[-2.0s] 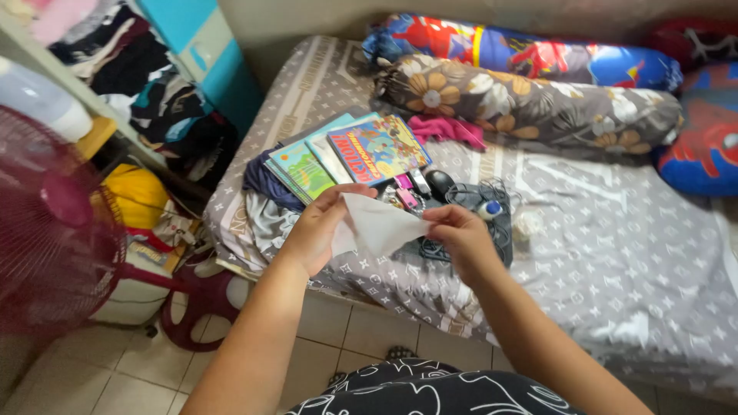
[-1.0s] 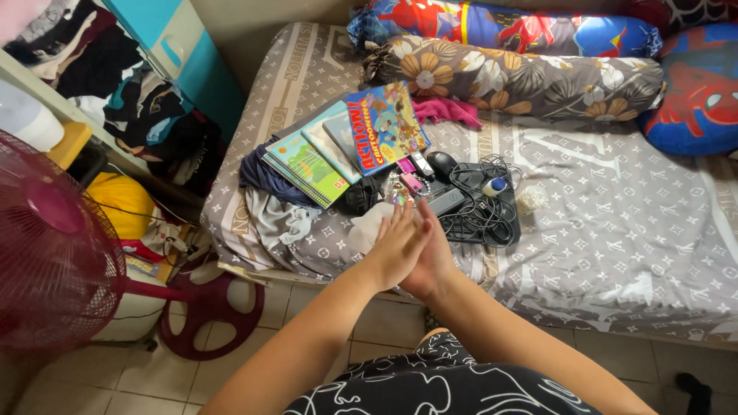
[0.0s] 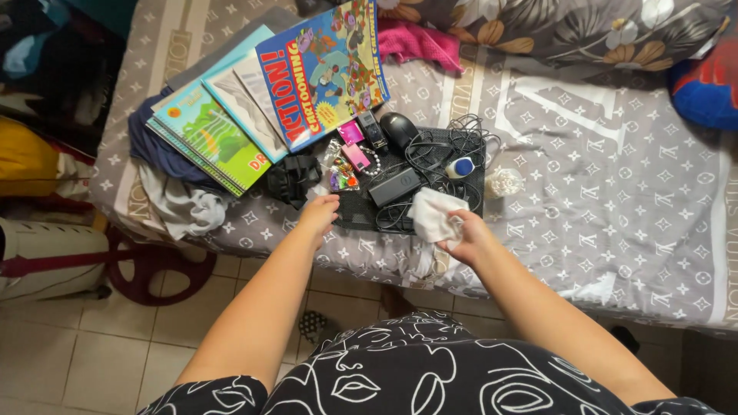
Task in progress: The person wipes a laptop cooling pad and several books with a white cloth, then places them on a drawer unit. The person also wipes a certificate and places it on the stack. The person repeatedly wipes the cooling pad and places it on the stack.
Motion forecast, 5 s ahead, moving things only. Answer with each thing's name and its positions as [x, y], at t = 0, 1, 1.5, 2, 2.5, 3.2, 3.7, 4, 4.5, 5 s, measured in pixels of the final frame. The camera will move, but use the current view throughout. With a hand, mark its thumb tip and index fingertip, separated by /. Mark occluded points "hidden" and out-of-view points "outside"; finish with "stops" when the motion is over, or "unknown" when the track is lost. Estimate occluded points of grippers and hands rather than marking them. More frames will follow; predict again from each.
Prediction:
white cloth: [437, 216] [392, 236] [410, 224] [444, 227] [461, 195] [124, 390] outside outside [275, 278] [427, 193]
black laptop cooling pad: [409, 184] [410, 182] [418, 173] [426, 177] [374, 171] [215, 328] outside outside outside [361, 242]
left hand: [337, 203]/[339, 197] [344, 191]/[345, 205] [349, 187]/[347, 202] [363, 182]/[373, 193] [334, 172]/[329, 153] outside/[134, 367] outside outside outside [302, 261]/[324, 255]
right hand: [450, 212]/[443, 213] [397, 223]/[381, 217] [414, 206]/[394, 201] [446, 211]/[425, 196] [476, 187]/[460, 176] outside/[118, 397] outside outside [272, 316]/[251, 275] [465, 161]/[419, 165]

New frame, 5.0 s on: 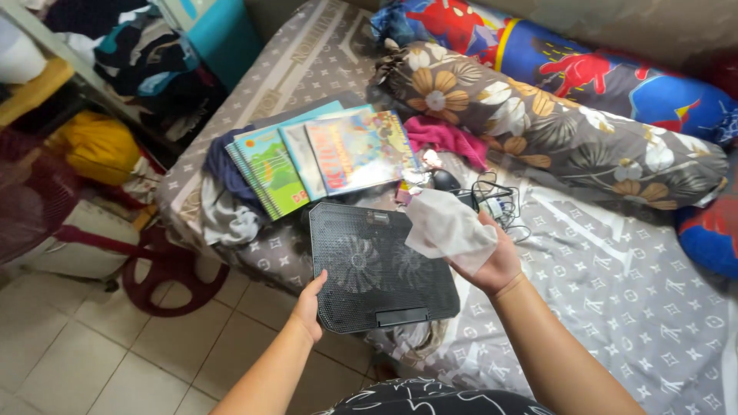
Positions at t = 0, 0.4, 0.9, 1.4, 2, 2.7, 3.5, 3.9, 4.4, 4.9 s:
white cloth: [447, 229] [440, 231] [408, 199] [385, 195] [371, 200] [370, 195] [381, 202] [376, 205] [352, 198] [350, 205]
black laptop cooling pad: [381, 265] [404, 267] [393, 266] stops
drawing book with three dinosaurs: hidden hidden hidden hidden [274, 180] [288, 174] [272, 162] [268, 173] [273, 169] [293, 181]
drawing book with dinosaur and jeep: [274, 171] [274, 171] [274, 171] [274, 171] [282, 175] [293, 169] [278, 154] [274, 164] [280, 161] [302, 171]
left hand: [325, 270]/[343, 274] [358, 278]/[343, 284] [334, 223]/[337, 222] [311, 191]/[306, 187] [268, 183]/[250, 186] [293, 177]/[269, 166] [265, 160]/[256, 150] [261, 167]/[259, 164] [264, 165]/[246, 166] [288, 180]/[292, 174]
right hand: [483, 210]/[445, 205] [463, 215]/[436, 215] [426, 183]/[403, 180] [404, 180]/[385, 179] [390, 185]/[374, 184] [390, 177]/[370, 179] [400, 184]/[379, 186] [395, 186]/[377, 189] [369, 175]/[348, 178] [367, 180]/[350, 185]

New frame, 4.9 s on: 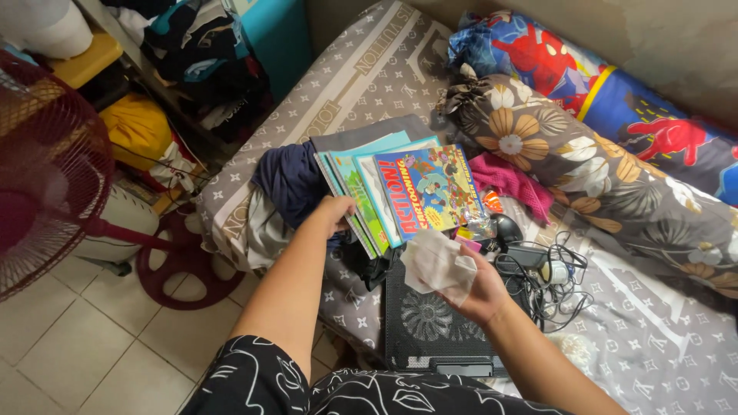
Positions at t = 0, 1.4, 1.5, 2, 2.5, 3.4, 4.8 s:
white cloth: [437, 264] [377, 206] [448, 197] [426, 190] [531, 169] [496, 217] [585, 188]
drawing book with three dinosaurs: [355, 207] [464, 179] [466, 189] [506, 248] [456, 274] [433, 157] [430, 272]
left hand: [352, 207]/[354, 199] [319, 178]/[337, 148] [335, 190]/[366, 167] [390, 218]/[425, 200] [346, 273]/[367, 228] [356, 209]/[388, 180] [370, 261]/[398, 223]
right hand: [463, 242]/[438, 240] [359, 277]/[347, 217] [423, 249]/[423, 195] [410, 257]/[402, 201] [527, 175]/[537, 143] [484, 202]/[453, 186] [595, 212]/[572, 158]

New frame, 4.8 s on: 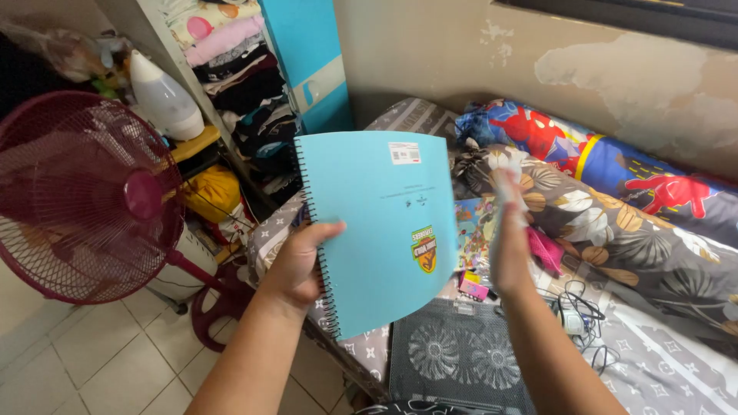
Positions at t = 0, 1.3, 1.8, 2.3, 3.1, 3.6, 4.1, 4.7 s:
white cloth: [509, 190] [404, 223] [461, 245] [349, 303] outside outside hidden hidden
drawing book with three dinosaurs: [381, 231] [380, 259] [376, 321] [223, 355] hidden hidden hidden hidden
left hand: [335, 211]/[363, 202] [356, 237]/[366, 216] [356, 376]/[396, 348] outside unknown
right hand: [512, 203]/[502, 173] [401, 262]/[398, 210] [467, 224]/[413, 230] [336, 288]/[320, 272] unknown

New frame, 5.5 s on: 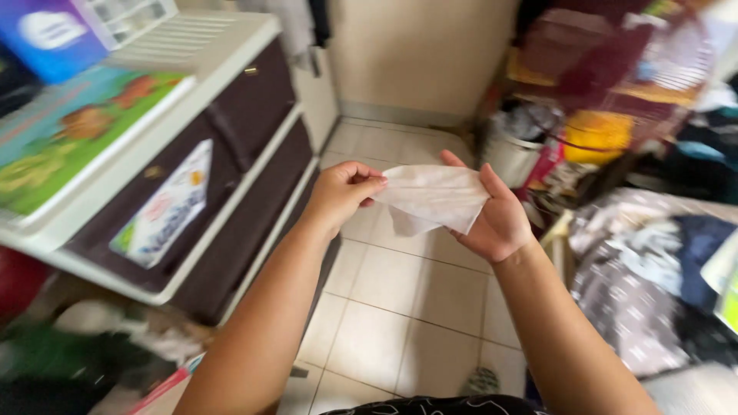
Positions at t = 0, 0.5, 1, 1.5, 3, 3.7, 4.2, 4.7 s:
white cloth: [431, 197] [660, 250] outside outside outside outside outside hidden
left hand: [383, 181]/[381, 179] [632, 228]/[631, 212] [705, 280]/[705, 274] [727, 317]/[708, 318] outside outside outside outside
right hand: [487, 165]/[446, 154] [737, 244]/[674, 229] outside outside outside outside outside outside

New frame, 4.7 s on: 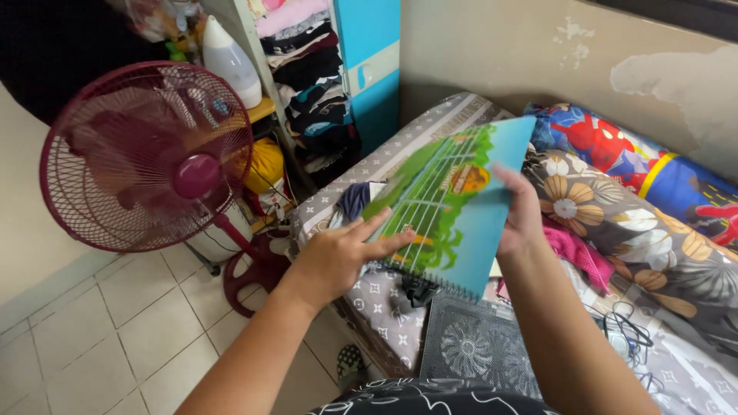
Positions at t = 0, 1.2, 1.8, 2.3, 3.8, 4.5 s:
white cloth: hidden [430, 168] [412, 159] [438, 207] [448, 305] outside
drawing book with dinosaur and jeep: [450, 207] [432, 221] [431, 231] [376, 223] [336, 317] outside
left hand: [370, 236]/[387, 196] [338, 197]/[379, 191] [350, 199]/[390, 199] [314, 178]/[364, 173] outside outside
right hand: [508, 174]/[486, 163] [386, 215]/[389, 162] [381, 216]/[373, 163] [447, 195]/[417, 184] [459, 240]/[416, 222] outside/[197, 406]

